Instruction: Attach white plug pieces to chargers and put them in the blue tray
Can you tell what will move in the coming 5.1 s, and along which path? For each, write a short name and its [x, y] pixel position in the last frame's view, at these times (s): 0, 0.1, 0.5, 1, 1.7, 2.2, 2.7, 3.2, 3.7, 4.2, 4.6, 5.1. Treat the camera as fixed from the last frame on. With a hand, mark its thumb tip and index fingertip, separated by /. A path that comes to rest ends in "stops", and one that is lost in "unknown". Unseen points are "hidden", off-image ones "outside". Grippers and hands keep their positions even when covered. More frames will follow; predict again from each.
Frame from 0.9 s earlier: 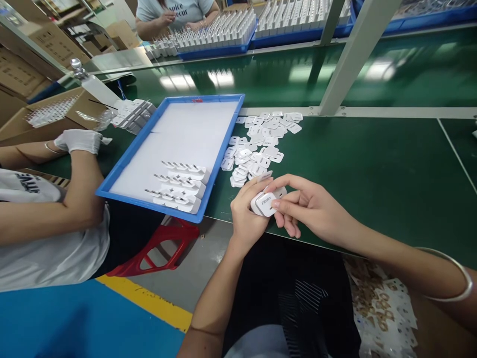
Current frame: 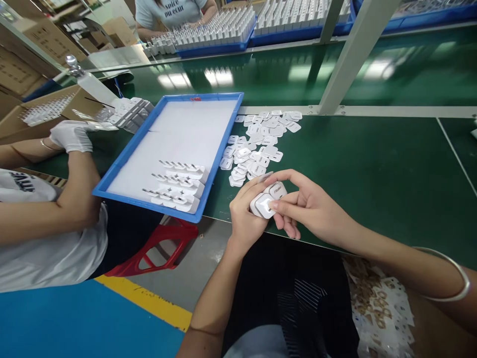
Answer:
pair of white chargers: [268, 200] [268, 200] [269, 200] [269, 201] [275, 202] [212, 141] [205, 146] [197, 151] stops
pair of white chargers: hidden hidden outside outside outside outside outside outside outside [352, 139] [276, 179] [284, 194]
left hand: [276, 197]/[274, 182] [277, 197]/[275, 183] [277, 198]/[277, 184] [283, 202]/[281, 188] [279, 205]/[283, 193] [204, 150]/[213, 145] [239, 141]/[231, 130] [288, 150]/[283, 147] [277, 185]/[271, 177] [310, 197]/[312, 159] [281, 185]/[284, 164] [298, 202]/[300, 183]
right hand: [269, 203]/[266, 187] [269, 203]/[266, 188] [271, 203]/[272, 191] [273, 193]/[262, 189] [265, 215]/[261, 194] [306, 151]/[303, 153] [300, 153]/[300, 154] [308, 130]/[307, 130] [464, 125]/outside [353, 159]/[368, 124] [280, 200]/[275, 159] [295, 161]/[302, 166]

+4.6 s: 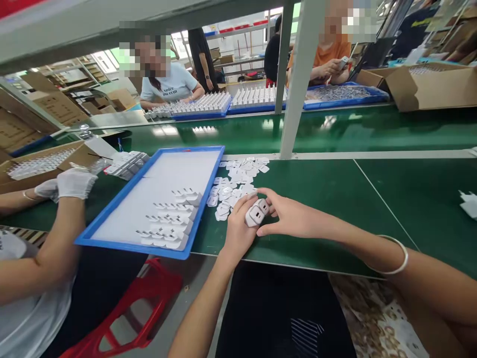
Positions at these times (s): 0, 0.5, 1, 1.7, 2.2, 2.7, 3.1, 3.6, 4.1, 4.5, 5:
pair of white chargers: [257, 212] [264, 224] [260, 220] [263, 223] [263, 224] [263, 223] [261, 223] [267, 225] [268, 225] [271, 229] [273, 232]
white charger faceplate: hidden [267, 202] [275, 211] [271, 215] [271, 216] [271, 215] [270, 216] [276, 220] hidden hidden hidden
white charger faceplate: hidden hidden [258, 199] [262, 201] [263, 202] [263, 201] [262, 202] [268, 204] [271, 223] [274, 227] [276, 229]
left hand: [261, 216]/[260, 199] [275, 229]/[273, 213] [271, 224]/[267, 206] [271, 225]/[270, 207] [272, 226]/[272, 208] [273, 225]/[272, 208] [276, 228]/[271, 209] [282, 233]/[278, 214] [279, 228]/[277, 211] [276, 229]/[283, 217] [275, 230]/[285, 218]
right hand: [259, 228]/[253, 196] [266, 197]/[272, 200] [272, 206]/[271, 200] [267, 213]/[273, 211] [267, 212]/[277, 212] [266, 213]/[276, 213] [268, 205]/[270, 209] [270, 204]/[276, 204] [271, 221]/[280, 227] [271, 228]/[281, 232] [272, 228]/[282, 234]

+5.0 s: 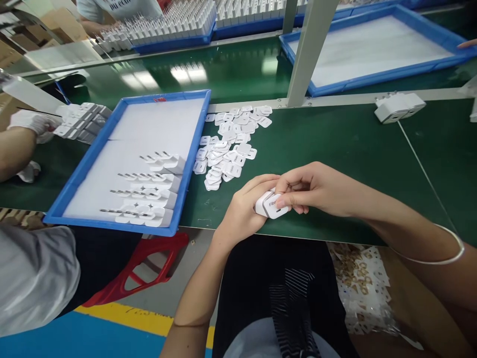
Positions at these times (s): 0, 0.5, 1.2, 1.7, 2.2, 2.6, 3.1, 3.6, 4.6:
pair of white chargers: [270, 203] [269, 202] [273, 204] [271, 203] [269, 202] [270, 204] [270, 210] [273, 206] [238, 186]
white charger faceplate: [277, 205] [275, 205] [278, 207] [275, 205] [271, 204] [267, 206] [259, 212] [263, 209] hidden
left hand: [273, 201]/[287, 188] [275, 202]/[287, 187] [278, 204]/[289, 188] [280, 204]/[288, 187] [281, 203]/[287, 188] [281, 207]/[286, 195] [290, 221]/[290, 198] [293, 220]/[293, 197] [233, 176]/[246, 166]
right hand: [270, 204]/[284, 210] [272, 206]/[286, 190] [270, 208]/[291, 179] [268, 205]/[291, 180] [267, 201]/[292, 181] [267, 195]/[281, 185] [270, 208]/[267, 179] [256, 223]/[250, 191] [282, 148]/[264, 170]

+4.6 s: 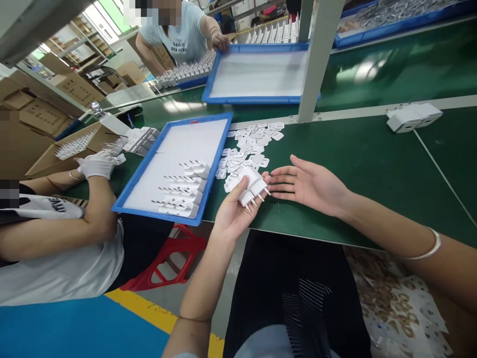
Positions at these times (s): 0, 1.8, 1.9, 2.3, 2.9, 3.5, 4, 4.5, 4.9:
pair of white chargers: [251, 186] hidden hidden [198, 158] stops
pair of white chargers: [414, 117] [423, 108] [422, 108] [273, 190] [232, 192] [248, 194] [252, 197] [255, 201] [257, 201]
white charger faceplate: hidden hidden hidden hidden [261, 140] [261, 167] [278, 170] [269, 189] [262, 192]
left hand: [247, 177]/[259, 171] [221, 125]/[210, 133] unknown
right hand: [288, 155]/[273, 173] [395, 100]/[422, 75] [392, 112]/[429, 78] [271, 202]/[263, 155] [266, 145]/[256, 141] [259, 165]/[263, 165] [273, 163]/[269, 165] [266, 186]/[275, 187] [260, 190]/[271, 191]

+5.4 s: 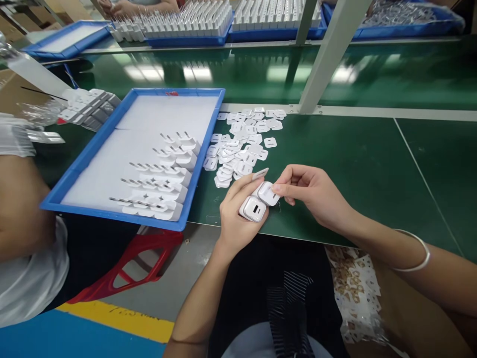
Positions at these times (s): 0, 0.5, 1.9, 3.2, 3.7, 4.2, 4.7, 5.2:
pair of white chargers: [259, 202] [259, 203] [256, 204] [259, 205] [264, 209] [266, 209] [248, 205] [254, 191]
white charger faceplate: [260, 173] [261, 174] [262, 176] [261, 209] [266, 213] [267, 212] [245, 207] [245, 196]
left hand: [267, 203]/[269, 182] [268, 203]/[269, 182] [273, 206]/[271, 184] [276, 207]/[275, 185] [277, 208]/[281, 190] [278, 208]/[284, 192] [276, 207]/[270, 187] [267, 199]/[262, 177]
right hand: [269, 190]/[281, 193] [268, 189]/[280, 192] [256, 205]/[276, 190] [267, 209]/[286, 220] [272, 214]/[287, 221] [270, 211]/[293, 219] [263, 243]/[242, 204] [277, 229]/[260, 170]

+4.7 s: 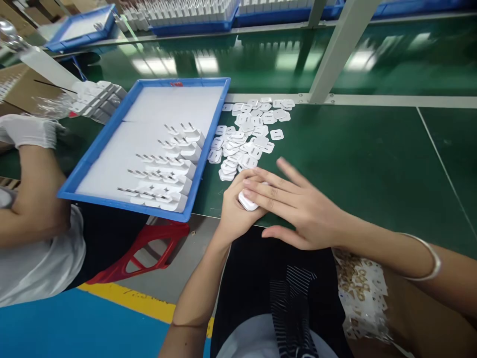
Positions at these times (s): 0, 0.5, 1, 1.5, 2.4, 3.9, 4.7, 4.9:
pair of white chargers: [251, 198] [258, 184] [191, 118] [219, 110] hidden [198, 108] [176, 125] [176, 125]
pair of white chargers: hidden hidden outside outside outside outside [293, 189] [264, 205]
white charger faceplate: [248, 200] [248, 188] hidden hidden hidden hidden hidden hidden
left hand: [280, 201]/[275, 180] [271, 192]/[266, 170] [206, 124]/[203, 109] [221, 127]/[216, 97] [277, 256]/[255, 228] [202, 115]/[201, 101] [278, 215]/[298, 148] [252, 211]/[267, 177]
right hand: [266, 236]/[245, 197] [281, 222]/[264, 160] [299, 139]/[285, 149] [300, 136]/[290, 145] [286, 154]/[280, 159] [473, 168]/outside [278, 208]/[291, 178] [256, 233]/[265, 200]

